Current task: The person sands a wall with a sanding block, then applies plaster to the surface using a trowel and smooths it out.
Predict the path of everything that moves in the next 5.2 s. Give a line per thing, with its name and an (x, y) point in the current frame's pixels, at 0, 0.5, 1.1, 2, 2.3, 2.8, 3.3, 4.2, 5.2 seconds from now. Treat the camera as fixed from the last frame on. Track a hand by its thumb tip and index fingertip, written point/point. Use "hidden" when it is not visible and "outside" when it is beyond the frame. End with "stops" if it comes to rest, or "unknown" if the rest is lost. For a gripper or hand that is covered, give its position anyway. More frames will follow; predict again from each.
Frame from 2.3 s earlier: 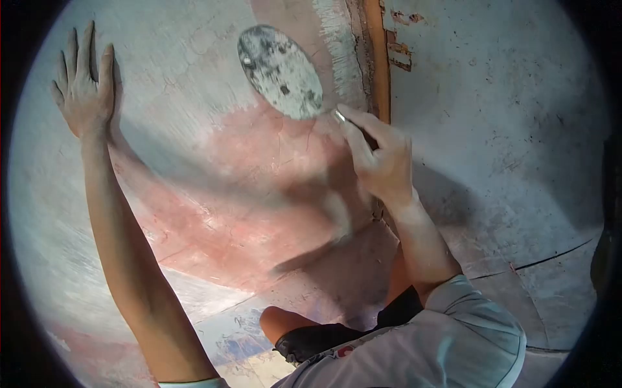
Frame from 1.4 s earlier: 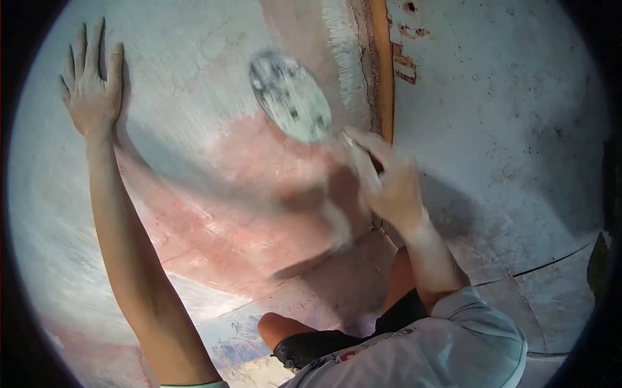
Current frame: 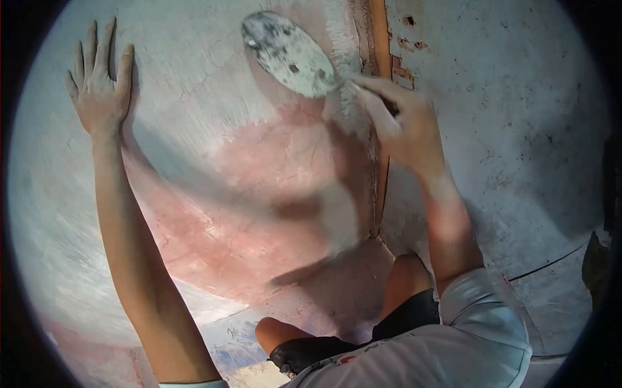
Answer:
oval metal trowel: (296, 59) (295, 58) (289, 47) (292, 57) (292, 37) (300, 62) (317, 100) (306, 46) (320, 130)
right hand: (369, 101)/(360, 84) (366, 93)/(359, 77) (359, 78)/(352, 63) (365, 91)/(356, 74) (360, 74)/(356, 54) (362, 98)/(357, 82) (380, 126)/(378, 111) (373, 81)/(371, 66) (373, 156)/(369, 142)

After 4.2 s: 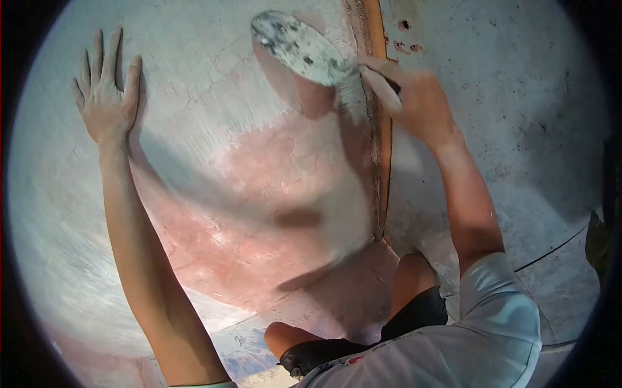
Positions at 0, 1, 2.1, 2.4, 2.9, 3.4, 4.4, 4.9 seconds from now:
oval metal trowel: (307, 52) (323, 134) (325, 120) (319, 103) (333, 138) (335, 138) (332, 144) (319, 114)
right hand: (372, 84)/(370, 69) (375, 157)/(371, 143) (377, 148)/(375, 136) (374, 134)/(372, 120) (380, 164)/(378, 150) (383, 163)/(380, 150) (377, 170)/(374, 156) (370, 145)/(368, 131)

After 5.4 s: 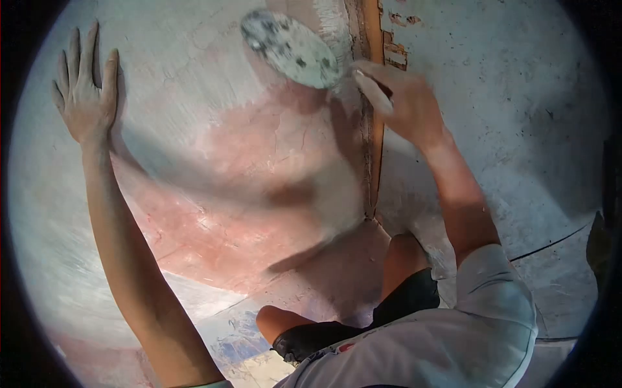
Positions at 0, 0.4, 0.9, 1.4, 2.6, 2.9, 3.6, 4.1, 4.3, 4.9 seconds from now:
oval metal trowel: (299, 53) (304, 64) (312, 92) (312, 60) (300, 43) (313, 80) (308, 59) (331, 133) (318, 238) (349, 244)
right hand: (366, 84)/(363, 70) (366, 93)/(362, 78) (374, 117)/(370, 104) (375, 87)/(373, 75) (367, 67)/(365, 55) (373, 103)/(372, 90) (367, 89)/(363, 77) (375, 162)/(365, 147) (352, 259)/(346, 252) (366, 272)/(362, 273)

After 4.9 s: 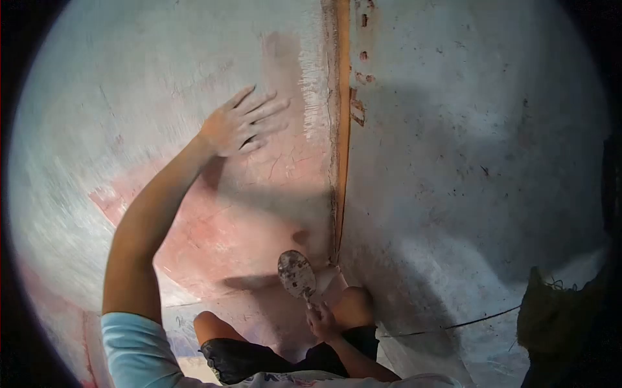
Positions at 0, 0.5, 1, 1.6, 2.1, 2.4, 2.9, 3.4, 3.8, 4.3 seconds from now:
oval metal trowel: (298, 278) (322, 163) (287, 139) (283, 160) (283, 134) (281, 149) (282, 135) (286, 150) (288, 159) (288, 149)
left hand: (260, 126)/(281, 101) (176, 60)/(182, 27) unknown
right hand: (307, 309)/(304, 308) (309, 216)/(308, 198) (285, 189)/(292, 180) (285, 206)/(293, 199) (288, 190)/(294, 183) (285, 193)/(294, 186) (287, 185)/(297, 176) (288, 197)/(299, 190) (290, 200)/(302, 194) (289, 192)/(300, 185)

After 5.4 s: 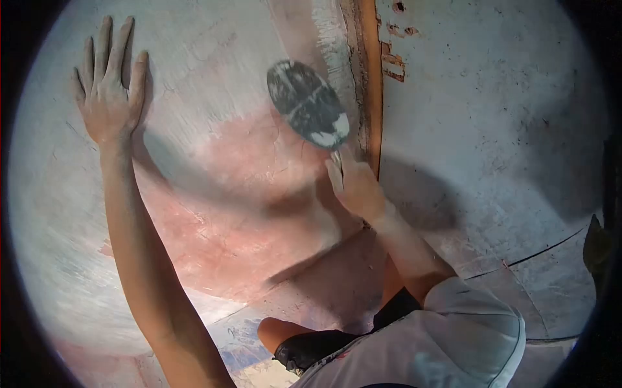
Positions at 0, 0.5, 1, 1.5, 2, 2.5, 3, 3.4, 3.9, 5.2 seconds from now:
oval metal trowel: (311, 111) (308, 92) (299, 66) (286, 31) (301, 67) (303, 95) (295, 73) (288, 48) (276, 9) (312, 105)
right hand: (327, 160)/(335, 145) (326, 144)/(334, 135) (319, 123)/(329, 112) (311, 99)/(321, 92) (322, 126)/(331, 116) (323, 149)/(330, 140) (317, 133)/(323, 114) (309, 109)/(318, 94) (301, 70)/(314, 64) (328, 160)/(335, 146)

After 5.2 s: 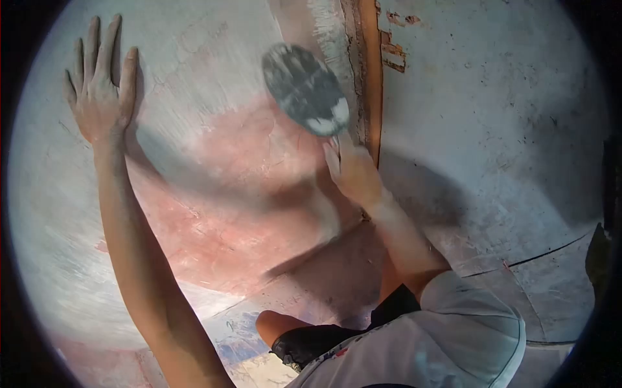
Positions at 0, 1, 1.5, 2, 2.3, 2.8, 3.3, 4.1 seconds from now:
oval metal trowel: (309, 96) (307, 94) (311, 89) (303, 64) (296, 43) (303, 56) (306, 61) (323, 114)
right hand: (325, 153)/(333, 139) (320, 147)/(329, 135) (324, 142)/(333, 136) (319, 122)/(329, 111) (317, 102)/(326, 94) (321, 116)/(331, 106) (325, 119)/(331, 110) (338, 163)/(346, 155)

